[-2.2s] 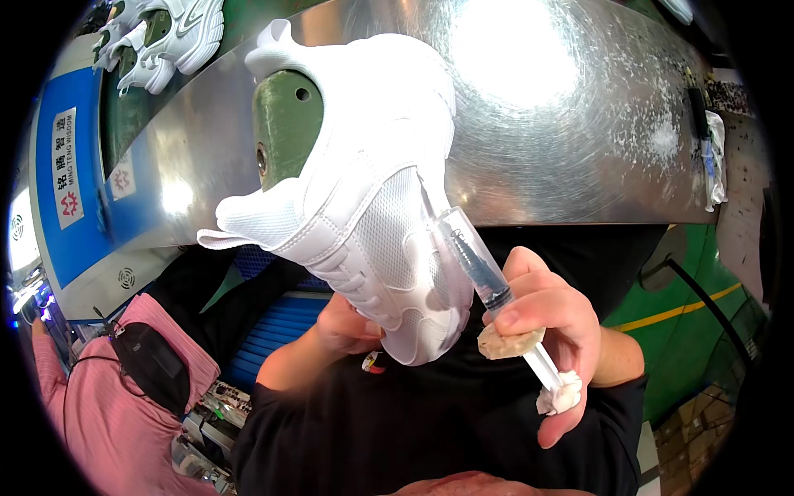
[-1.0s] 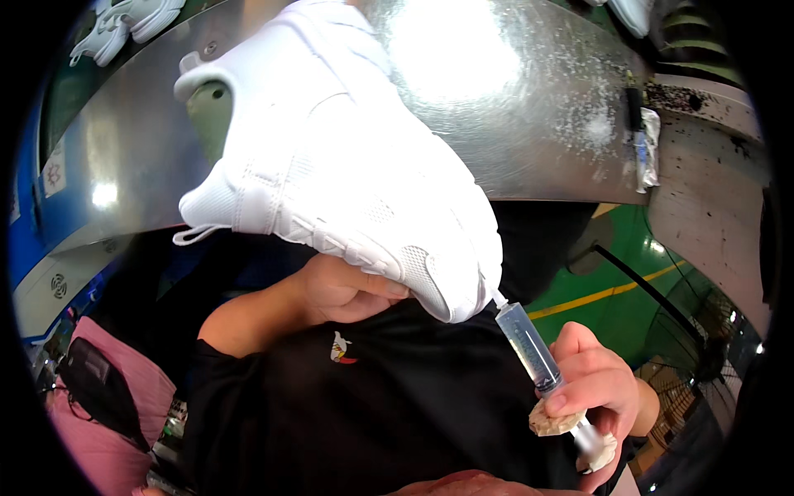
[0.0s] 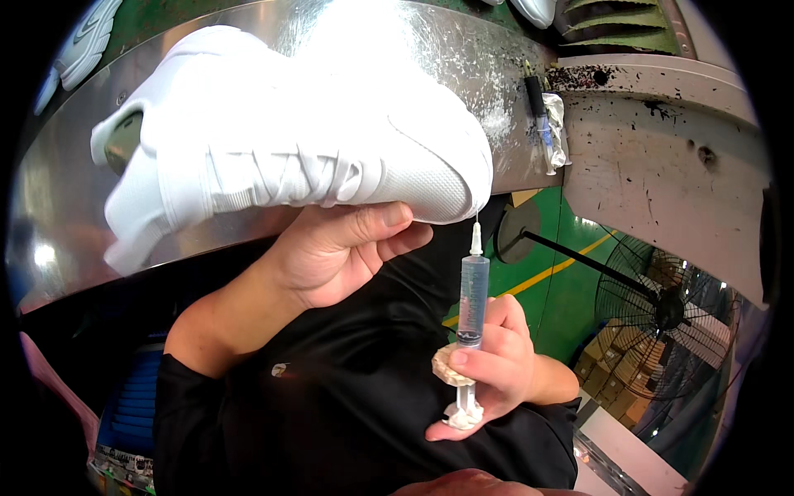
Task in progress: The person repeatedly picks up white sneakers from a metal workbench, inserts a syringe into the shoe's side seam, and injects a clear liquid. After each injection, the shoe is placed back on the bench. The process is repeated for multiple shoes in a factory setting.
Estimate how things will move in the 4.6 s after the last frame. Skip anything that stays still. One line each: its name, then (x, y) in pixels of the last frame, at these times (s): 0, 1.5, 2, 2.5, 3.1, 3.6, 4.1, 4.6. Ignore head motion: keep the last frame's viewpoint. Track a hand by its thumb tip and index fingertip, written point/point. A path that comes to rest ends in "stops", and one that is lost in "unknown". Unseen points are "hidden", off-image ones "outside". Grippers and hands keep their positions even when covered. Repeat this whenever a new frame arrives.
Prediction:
clear syringe with padded plunger: (470, 325) (471, 116) (459, 137) (460, 148) (485, 200) (536, 176) (556, 123) (421, 27)
white sneaker: (298, 143) outside stops
white sneaker: (87, 43) (87, 43) hidden (171, 75) (178, 81) (249, 62) hidden (51, 170)
left hand: (392, 212)/(418, 175) outside unknown
right hand: (432, 423)/(450, 353) (409, 188)/(466, 118) (409, 207)/(460, 123) (414, 215)/(462, 131) (442, 267)/(488, 176) (580, 333)/(518, 157) (735, 366)/(712, 102) unknown

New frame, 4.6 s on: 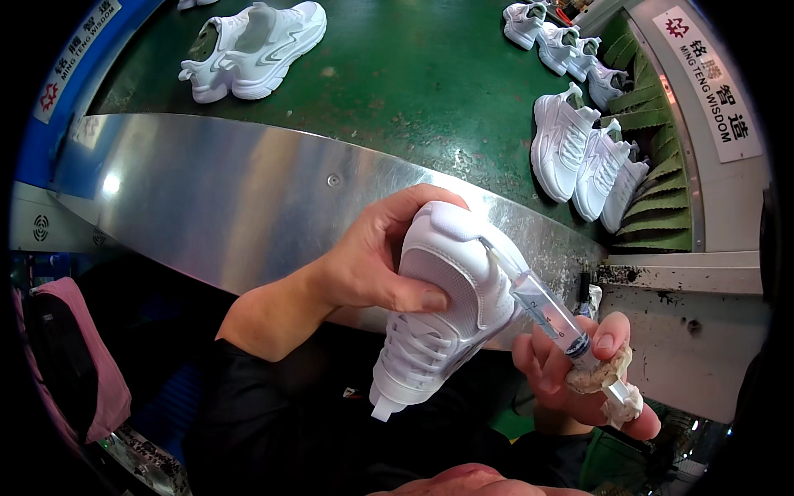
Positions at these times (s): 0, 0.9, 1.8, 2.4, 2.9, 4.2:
clear syringe with padded plunger: (571, 340) (556, 339) (536, 343) (539, 337) (534, 341) (509, 369)
white sneaker: (444, 304) (472, 274) (461, 263) (467, 260) (465, 262) (427, 268)
left hand: (438, 312)/(465, 216) (419, 249)/(435, 174) (396, 211)/(427, 176) (405, 216)/(430, 177) (405, 215)/(428, 177) (374, 170)/(418, 165)
right hand: (649, 433)/(610, 337) (628, 421)/(578, 347) (603, 424)/(556, 348) (601, 422)/(560, 344) (586, 430)/(559, 355) (568, 439)/(523, 377)

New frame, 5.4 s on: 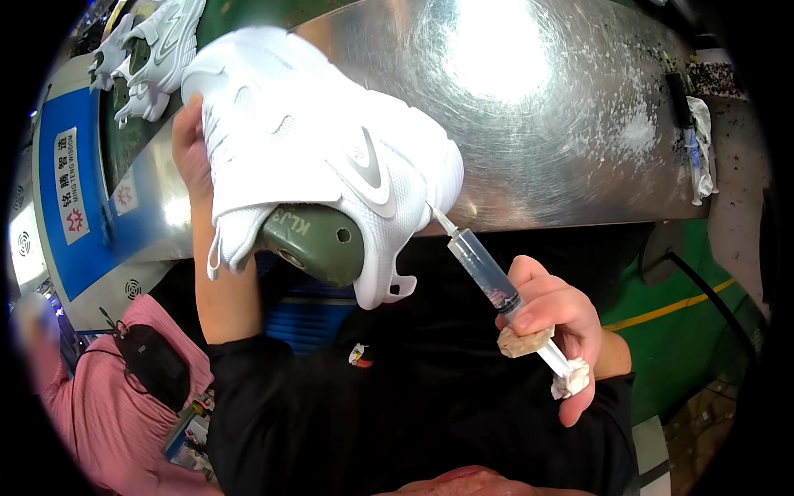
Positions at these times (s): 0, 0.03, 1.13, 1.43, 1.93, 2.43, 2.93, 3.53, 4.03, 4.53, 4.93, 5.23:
clear syringe with padded plunger: (509, 304) (507, 303) (446, 280) (437, 292) (438, 329) (504, 402) (561, 441) (556, 400) (538, 374) (625, 289) (603, 130) (614, 124)
white sneaker: (320, 161) (318, 163) (321, 206) (319, 212) (317, 213) (344, 208) (384, 199) (411, 164) (408, 137) (380, 175) (412, 18) outside
left hand: (192, 100)/(244, 66) (192, 106)/(240, 73) (305, 320)/(320, 244) (329, 332)/(355, 256) (345, 338)/(383, 263) (395, 330)/(419, 282) (446, 313)/(488, 266) (499, 263)/(537, 222) (504, 252)/(553, 228) (412, 305)/(459, 236) (388, 117)/(390, 52) outside
right hand: (571, 431)/(516, 323) (566, 429)/(514, 322) (469, 415)/(439, 294) (465, 437)/(433, 320) (475, 471)/(428, 358) outside/(491, 435) outside/(539, 478) (483, 475)/(519, 425) (479, 417)/(503, 391) (528, 362)/(610, 304) (538, 207)/(597, 127) (546, 201)/(611, 125)

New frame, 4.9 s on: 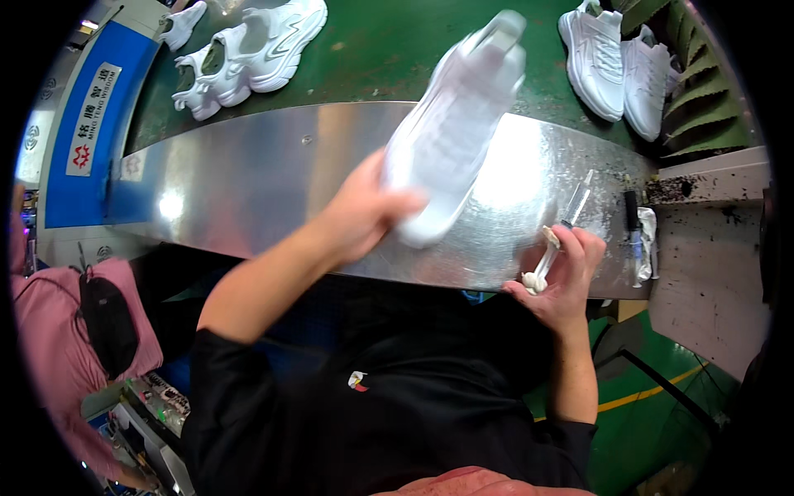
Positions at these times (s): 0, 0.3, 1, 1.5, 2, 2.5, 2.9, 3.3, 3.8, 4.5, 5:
clear syringe with padded plunger: (561, 231) (569, 227) (562, 230) (577, 278) (578, 303) (545, 252) (493, 238) (492, 238) (530, 257) (522, 269) (508, 297)
white sneaker: (453, 130) (557, 59) stops
white sneaker: (280, 43) (280, 43) (291, 48) (372, 154) (398, 171) (410, 221) (415, 238) (418, 235) (407, 218) (381, 206) (381, 200)
left hand: (427, 199)/(432, 151) (485, 99)/(484, 92) (275, 67)/(256, 39) (292, 116)/(289, 91) (359, 83)/(380, 64) (342, 193)/(357, 92) (341, 230)/(370, 116) (336, 222)/(366, 110) (339, 185)/(351, 90) (324, 146)/(360, 104) (313, 122)/(362, 102)
right hand: (506, 281)/(557, 228) (513, 278)/(566, 228) (505, 284)/(563, 225) (531, 348)/(580, 275) (566, 406)/(587, 288) (684, 437)/(594, 235) (664, 471)/(530, 221) (653, 487)/(535, 209) (658, 423)/(547, 264) (634, 390)/(544, 268) (591, 403)/(530, 307)

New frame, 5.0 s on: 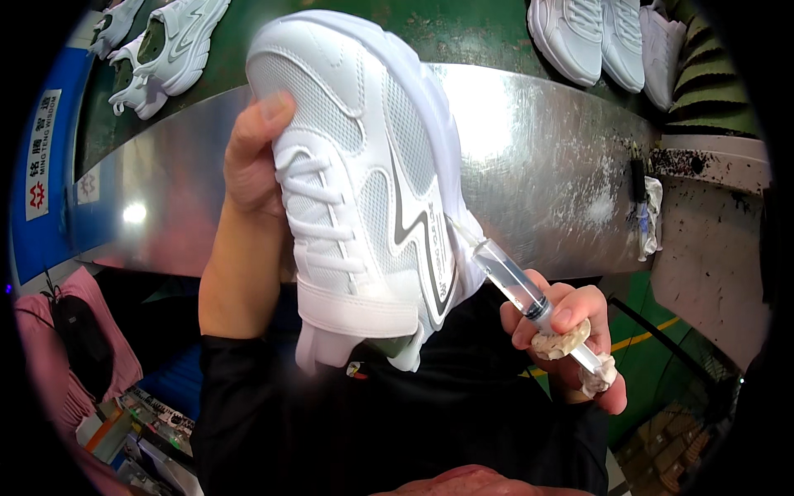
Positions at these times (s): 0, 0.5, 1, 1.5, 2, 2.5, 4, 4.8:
clear syringe with padded plunger: (536, 306) (526, 340) (514, 339) (487, 322) (466, 322) (462, 329) (558, 433) (528, 394)
white sneaker: (366, 186) (370, 199) (353, 203) (321, 224) (315, 240) (337, 251) (411, 250) (431, 208)
left hand: (265, 104)/(330, 67) (275, 74)/(319, 63) (262, 85)/(317, 77) (215, 223)/(232, 183) (239, 312)/(242, 264) (323, 366)/(337, 289) (466, 338)/(503, 301) (505, 297)/(540, 276)
right hand: (619, 415)/(565, 324) (601, 422)/(538, 352) (577, 425)/(527, 352) (516, 428)/(493, 338) (485, 428)/(470, 337) (484, 442)/(465, 344) outside/(552, 458) (482, 437)/(505, 410)

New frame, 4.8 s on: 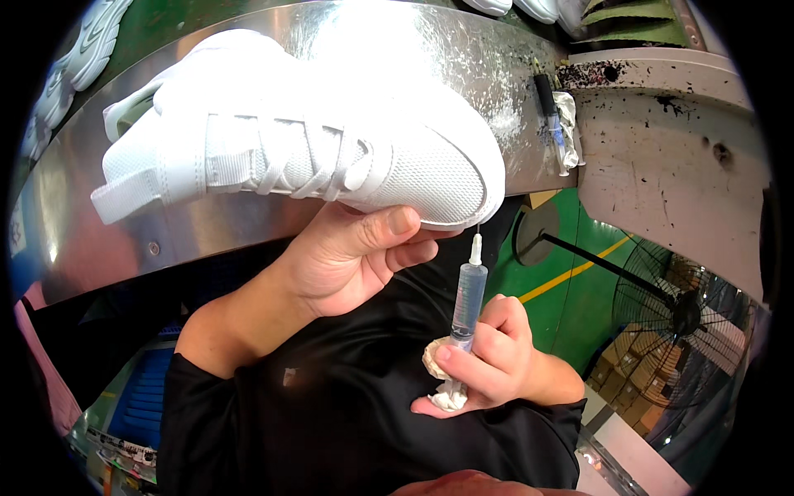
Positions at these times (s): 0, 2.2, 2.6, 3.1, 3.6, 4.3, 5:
clear syringe with padded plunger: (463, 329) (469, 133) (467, 131) (510, 196) (522, 221) (544, 124) (491, 104)
white sneaker: (304, 139) outside stops
white sneaker: (97, 43) (116, 4) (137, 86) (174, 109) (215, 105) (56, 171) (77, 143)
right hand: (426, 390)/(439, 350) (417, 205)/(469, 128) (424, 206)/(468, 135) (469, 259)/(511, 170) (540, 372)/(520, 202) unknown

